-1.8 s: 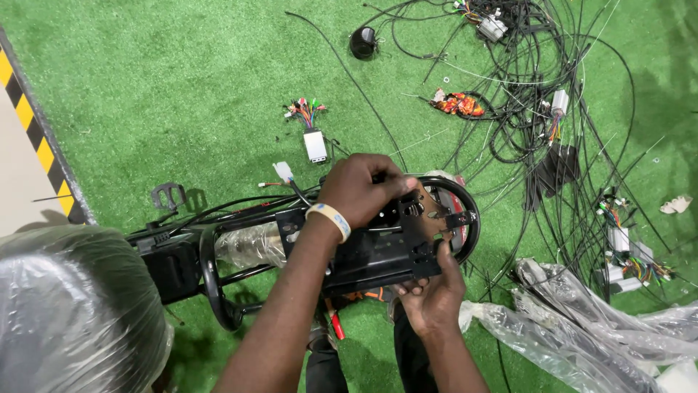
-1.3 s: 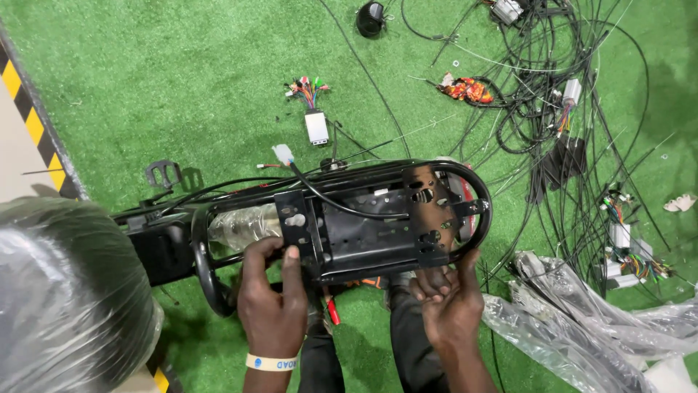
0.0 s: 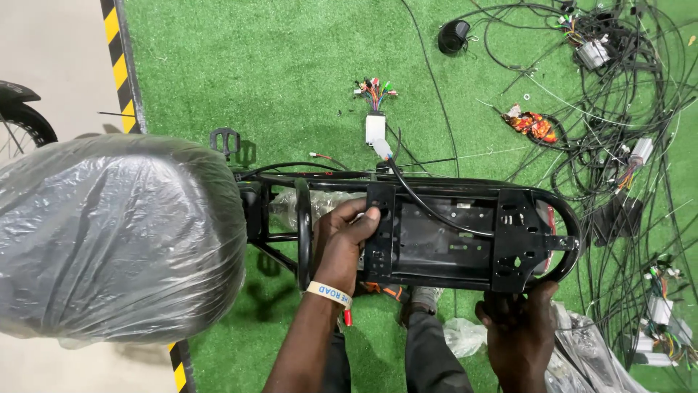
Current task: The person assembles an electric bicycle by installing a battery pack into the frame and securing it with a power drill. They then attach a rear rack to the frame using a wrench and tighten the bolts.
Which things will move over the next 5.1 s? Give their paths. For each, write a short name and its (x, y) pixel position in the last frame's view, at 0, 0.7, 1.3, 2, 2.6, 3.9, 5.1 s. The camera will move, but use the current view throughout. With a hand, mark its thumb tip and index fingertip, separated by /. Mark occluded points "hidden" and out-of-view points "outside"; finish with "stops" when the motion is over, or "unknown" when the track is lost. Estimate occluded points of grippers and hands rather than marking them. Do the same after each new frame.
black metal battery mounting bracket: (449, 238) (448, 237) (463, 229) (471, 244) (490, 228) (452, 234) (488, 231)
left hand: (380, 214)/(382, 202) (408, 217)/(412, 212) (406, 209)/(374, 219) (539, 196)/(513, 194) (487, 264)/(492, 258) (370, 215)/(369, 200) (371, 208)/(362, 200)
right hand: (505, 292)/(522, 287) (494, 297)/(513, 281) (531, 271)/(511, 283) (524, 273)/(520, 299) (524, 324)/(522, 313) (504, 282)/(511, 267) (391, 222)/(387, 217)

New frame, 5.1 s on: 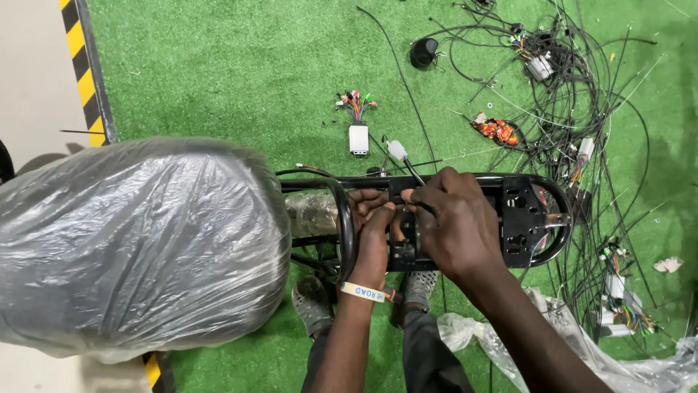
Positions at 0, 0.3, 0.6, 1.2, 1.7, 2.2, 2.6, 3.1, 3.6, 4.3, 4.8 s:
black metal battery mounting bracket: (480, 222) (458, 216) (443, 214) stops
orange and black cordless drill: (390, 296) (390, 296) (390, 296) (368, 294) (366, 288) (396, 298) (423, 286) (420, 292) (417, 291) (437, 351) outside
left hand: (387, 203)/(377, 196) (397, 227)/(396, 227) (397, 277)/(406, 252) (376, 282)/(378, 275) (364, 267)/(370, 262) (369, 249)/(372, 245) (370, 247)/(370, 244) (369, 248)/(369, 244) (373, 250)/(372, 248) (389, 313)/(392, 313) (410, 364)/(411, 359)
right hand: (418, 209)/(414, 205) (445, 262)/(464, 236) (423, 298)/(450, 254) (364, 303)/(366, 293) (367, 294)/(378, 278) (394, 312)/(393, 303) (416, 302)/(418, 285) (417, 308)/(417, 284) (415, 307)/(412, 280) (426, 374)/(430, 329) outside

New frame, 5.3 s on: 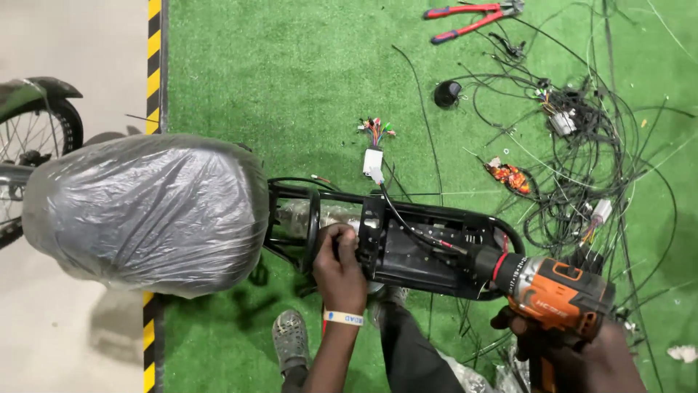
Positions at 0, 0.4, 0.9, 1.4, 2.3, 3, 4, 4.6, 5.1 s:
black metal battery mounting bracket: (425, 249) (423, 247) (417, 245) (410, 241) (408, 242) (406, 238) (405, 244) (414, 249) (408, 260)
orange and black cordless drill: (554, 297) (532, 258) (544, 246) (503, 245) (495, 235) (436, 230) (408, 230) (358, 188) (373, 220)
left hand: (347, 234)/(353, 235) (362, 215)/(362, 208) (368, 217)/(367, 207) (374, 213)/(370, 203) (364, 203)/(360, 200) (372, 215)/(358, 203) (377, 215)/(361, 204) (378, 219)/(359, 207) (378, 209)/(373, 203)
right hand: (521, 335)/(517, 296) (510, 299)/(495, 282) (517, 285)/(517, 247) (496, 287)/(485, 255) (468, 276)/(471, 248) (415, 277)/(463, 247) (390, 280)/(429, 243) (368, 241)/(396, 192) (393, 270)/(406, 235)

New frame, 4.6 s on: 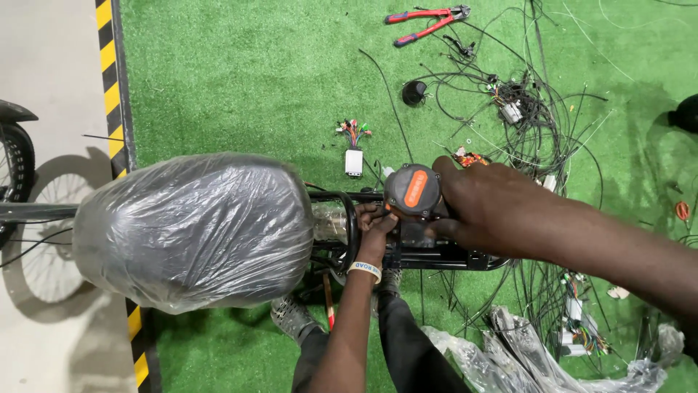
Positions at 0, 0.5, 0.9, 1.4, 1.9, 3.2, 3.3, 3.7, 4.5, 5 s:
black metal battery mounting bracket: (428, 240) (422, 250) (429, 246) (429, 250) (433, 256) (433, 248) (431, 249) (426, 241) (441, 223) (452, 229)
orange and black cordless drill: (414, 192) (426, 217) (438, 204) (437, 220) (430, 229) (454, 221) (450, 222) (457, 200) (477, 257) (481, 286)
left hand: (394, 218)/(374, 209) (393, 209)/(383, 204) (390, 206)/(377, 206) (390, 207)/(381, 208) (391, 216)/(377, 212) (395, 209)/(379, 210) (399, 212)/(385, 211) (398, 210)/(378, 211) (397, 210)/(389, 211) (462, 236)/(472, 232)
right hand: (432, 234)/(446, 192) (454, 255)/(455, 226) (463, 240)/(467, 224) (463, 243)/(459, 225) (462, 238)/(463, 216) (477, 236)/(475, 216) (444, 248)/(461, 239) (431, 244)/(443, 237) (438, 274)/(450, 276) (435, 294)/(448, 280)

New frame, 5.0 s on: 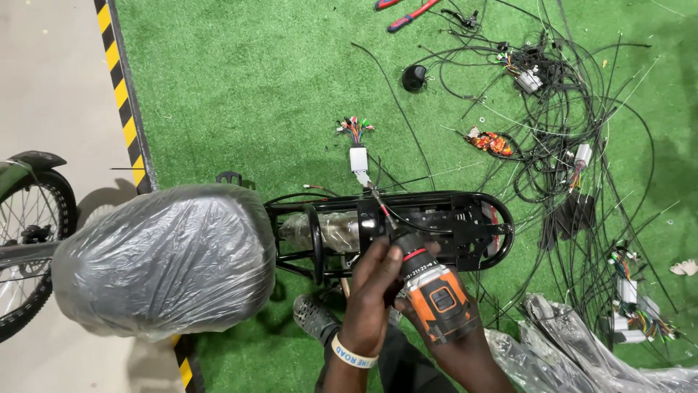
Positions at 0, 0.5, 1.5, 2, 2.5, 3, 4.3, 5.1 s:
orange and black cordless drill: (438, 299) (458, 322) (488, 323) (499, 322) (506, 311) (508, 318) (408, 359) (394, 292)
left hand: (400, 250)/(417, 244) (432, 284)/(443, 267) (468, 286)/(471, 264) (485, 283)/(487, 259) (493, 272)/(497, 253) (502, 275)/(501, 254) (376, 373)/(378, 350) (378, 268)/(381, 269)
right hand: (400, 306)/(415, 290) (421, 324)/(455, 290) (444, 306)/(469, 295) (453, 309)/(480, 298) (449, 290)/(473, 289) (458, 309)/(481, 293) (407, 352)/(406, 340) (387, 288)/(398, 286)

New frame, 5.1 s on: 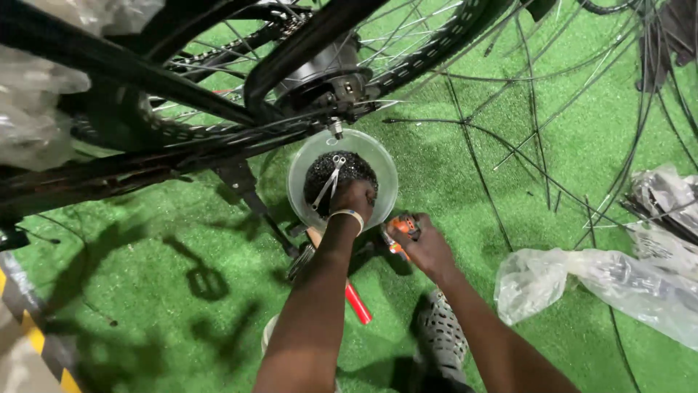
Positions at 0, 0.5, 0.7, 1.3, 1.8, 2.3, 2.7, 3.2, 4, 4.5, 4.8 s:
left hand: (368, 200)/(372, 201) (365, 197)/(369, 187) (364, 194)/(366, 191) (368, 189)/(371, 183) (400, 228)/(395, 214) unknown
right hand: (386, 229)/(410, 220) (414, 185)/(427, 166) (408, 188)/(422, 173) (398, 188)/(410, 174) (412, 222)/(414, 211) unknown

